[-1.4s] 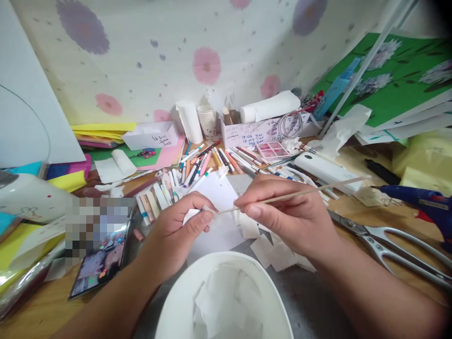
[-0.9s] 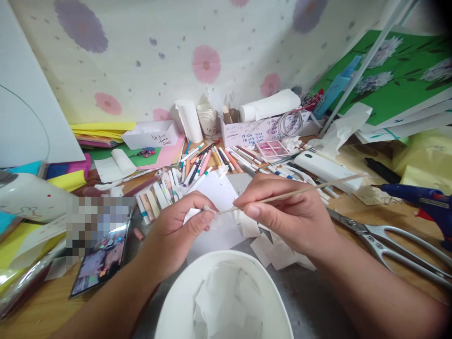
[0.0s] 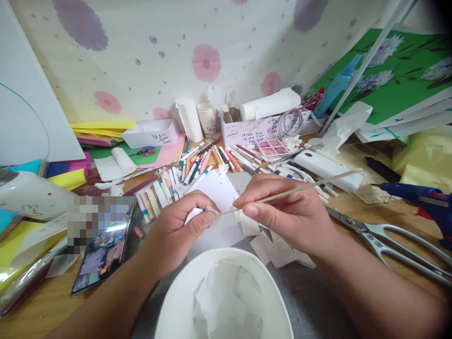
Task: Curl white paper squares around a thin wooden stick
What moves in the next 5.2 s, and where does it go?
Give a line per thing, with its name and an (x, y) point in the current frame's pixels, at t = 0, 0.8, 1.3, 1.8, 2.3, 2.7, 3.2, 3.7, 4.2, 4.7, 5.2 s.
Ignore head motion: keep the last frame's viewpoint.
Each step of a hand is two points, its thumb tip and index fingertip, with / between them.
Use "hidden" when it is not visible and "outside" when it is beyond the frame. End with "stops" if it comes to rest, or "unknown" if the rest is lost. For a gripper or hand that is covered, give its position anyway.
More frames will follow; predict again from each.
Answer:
thin wooden stick with green print: (291, 191) (272, 194) (271, 197) (273, 186) (282, 231) (264, 260) (275, 209) (268, 224) (285, 171) (289, 203) (291, 175)
white paper square: (213, 212) (217, 214) (220, 214) (218, 206) (213, 205) (211, 203) (210, 197) (207, 206) (204, 225) (203, 222) (202, 207)
white paper square: (193, 215) (193, 219) (195, 220) (185, 207) (188, 216) (188, 215) (184, 216) (183, 220) (173, 225) (175, 226) (165, 211)
left hand: (213, 210)/(214, 221) (209, 209)/(216, 217) (211, 210)/(217, 218) (201, 197)/(201, 186) (215, 209)/(205, 221) (207, 206)/(204, 219) (204, 209)/(204, 216) (205, 212)/(202, 223) (193, 234)/(182, 243) (200, 226)/(192, 238) (196, 211)/(183, 220)
right hand: (236, 207)/(239, 218) (225, 211)/(232, 225) (226, 212)/(229, 221) (230, 200)/(235, 216) (223, 217)/(215, 218) (219, 219)/(218, 228) (226, 207)/(228, 215) (221, 216)/(221, 231) (252, 183)/(261, 186) (228, 223)/(240, 226) (248, 183)/(258, 190)

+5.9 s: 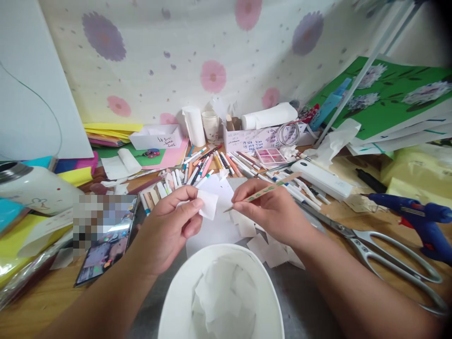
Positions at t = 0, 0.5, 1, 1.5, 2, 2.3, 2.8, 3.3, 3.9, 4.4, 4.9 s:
thin wooden stick with green print: (262, 192) (280, 203) (287, 209) (286, 216) (295, 204) (293, 203) (283, 202) (281, 198) (295, 206) stops
white paper square: (206, 204) (199, 210) (197, 201) (196, 205) (209, 223) (210, 225) (215, 220) (213, 223) (212, 226) stops
white paper square: (182, 203) (177, 203) (178, 202) (180, 203) (183, 221) (184, 223) (191, 224) (189, 227) (182, 220) stops
left hand: (210, 202)/(202, 207) (206, 202)/(203, 204) (207, 197)/(203, 202) (205, 200)/(200, 216) (212, 215)/(213, 219) (212, 216)/(216, 226) (219, 220)/(213, 218) (223, 221)/(220, 224) (213, 218)/(213, 226) (210, 224)/(213, 232) (207, 225)/(210, 237)
right hand: (230, 205)/(236, 209) (233, 213)/(235, 214) (229, 217)/(231, 220) (232, 217)/(228, 218) (239, 212)/(240, 219) (240, 214)/(241, 219) (230, 219)/(237, 232) (234, 211)/(235, 223) (248, 223)/(247, 223) (242, 228)/(239, 225) (241, 227)/(240, 227)

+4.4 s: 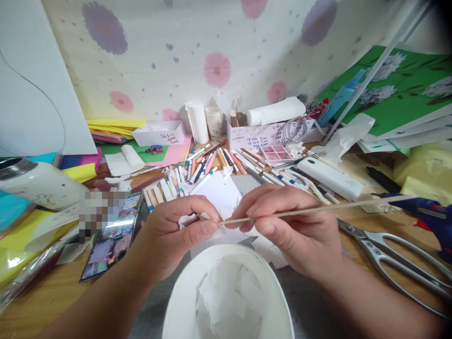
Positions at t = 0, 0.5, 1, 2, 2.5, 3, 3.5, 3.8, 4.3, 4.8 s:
thin wooden stick with green print: (315, 210) (312, 209) (312, 209) (307, 204) (310, 208) (310, 207) (308, 206) (323, 213) (323, 216) (325, 220)
white paper square: (220, 227) (218, 228) (218, 228) (212, 219) (210, 220) (220, 222) (220, 224) (220, 224) (211, 225) (214, 226)
white paper square: (187, 220) (187, 221) (187, 222) (180, 217) (183, 232) (182, 233) (183, 229) stops
left hand: (215, 223)/(218, 233) (212, 224)/(215, 237) (214, 226)/(214, 238) (205, 211)/(208, 219) (204, 212)/(217, 218) (208, 215)/(219, 225) (209, 216)/(218, 221) (209, 215)/(218, 225) (202, 215)/(216, 219) (206, 216)/(218, 223)
right hand: (251, 231)/(250, 228) (251, 230)/(250, 230) (252, 230)/(248, 230) (247, 222)/(245, 228) (247, 220)/(245, 224) (254, 222)/(251, 222) (248, 222)/(249, 230) (249, 222)/(249, 228) (255, 230)/(250, 228) (250, 234)/(245, 233)

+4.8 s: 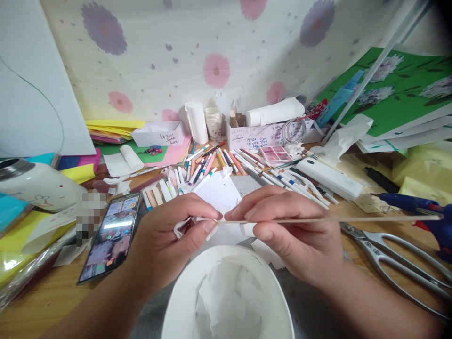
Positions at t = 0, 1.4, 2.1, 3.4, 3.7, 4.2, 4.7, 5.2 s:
thin wooden stick with green print: (325, 220) (323, 221) (324, 218) (323, 218) (320, 211) (327, 219) (328, 218) (321, 208)
white paper square: (213, 227) (221, 220) (217, 221) (212, 224) (216, 226) (219, 226) stops
white paper square: (180, 228) (184, 224) (177, 234) (170, 228) (172, 228) (179, 232) (182, 233) (177, 226)
right hand: (250, 234)/(245, 233) (243, 229)/(240, 234) (249, 231)/(245, 231) (247, 232)/(241, 233) (263, 229)/(256, 224) (253, 236)/(249, 234) (248, 230)/(244, 233) (253, 219)/(252, 226)

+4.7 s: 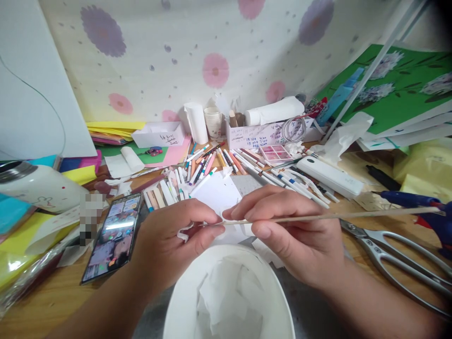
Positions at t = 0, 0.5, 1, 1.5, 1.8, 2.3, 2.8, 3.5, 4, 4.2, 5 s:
thin wooden stick with green print: (326, 217) (320, 207) (319, 217) (321, 209) (315, 207) (312, 202) (301, 205) (280, 230) (264, 201) (263, 192) (250, 185)
white paper square: (222, 223) (222, 223) (220, 226) (220, 219) (214, 222) (217, 227) (219, 236) (230, 323) (230, 323) (230, 323) hidden
white paper square: (183, 234) (178, 227) (179, 226) (179, 224) (177, 224) (177, 224) (186, 222) (186, 221) (199, 214) (195, 212) (206, 207)
left hand: (212, 220)/(214, 230) (208, 216)/(215, 222) (209, 215)/(217, 222) (210, 216)/(217, 215) (203, 217)/(215, 221) (203, 219)/(210, 228) (211, 216)/(209, 234) (201, 189)/(210, 211) (201, 183)/(217, 187) (204, 194)/(208, 186) (213, 191)/(213, 187)
right hand: (247, 230)/(243, 233) (253, 219)/(252, 226) (251, 236)/(244, 240) (259, 229)/(256, 230) (259, 227)/(255, 225) (259, 220)/(254, 222) (259, 222)/(255, 218) (246, 279)/(246, 286) (230, 214)/(230, 219) (229, 199)/(231, 208) unknown

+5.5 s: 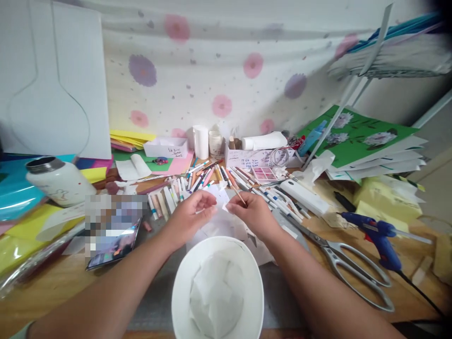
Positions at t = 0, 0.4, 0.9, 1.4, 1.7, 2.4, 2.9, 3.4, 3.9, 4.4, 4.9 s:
thin wooden stick with green print: (237, 193) (234, 202) (272, 192) (271, 209) (268, 214) (270, 216) (270, 210) (264, 198) stops
white paper square: (212, 206) (218, 212) (208, 204) (206, 202) (206, 202) (206, 203) (213, 212) (214, 212) (213, 215) (213, 217) (213, 220)
left hand: (220, 206)/(216, 203) (225, 216)/(220, 218) (217, 203)/(211, 214) (211, 198)/(206, 212) (210, 197)/(207, 210) (211, 200)/(209, 211) (216, 213)/(213, 219) (219, 214)/(213, 216) (214, 208)/(215, 212) (214, 212)/(215, 221) (212, 217)/(213, 225)
right hand: (223, 205)/(226, 205) (214, 213)/(223, 218) (266, 190)/(237, 198) (233, 210)/(231, 202) (230, 213)/(227, 212) (230, 215)/(228, 215) (228, 212)/(227, 213) (239, 204)/(235, 206) (242, 206)/(240, 203) (239, 209)/(235, 204) (240, 210)/(235, 207)

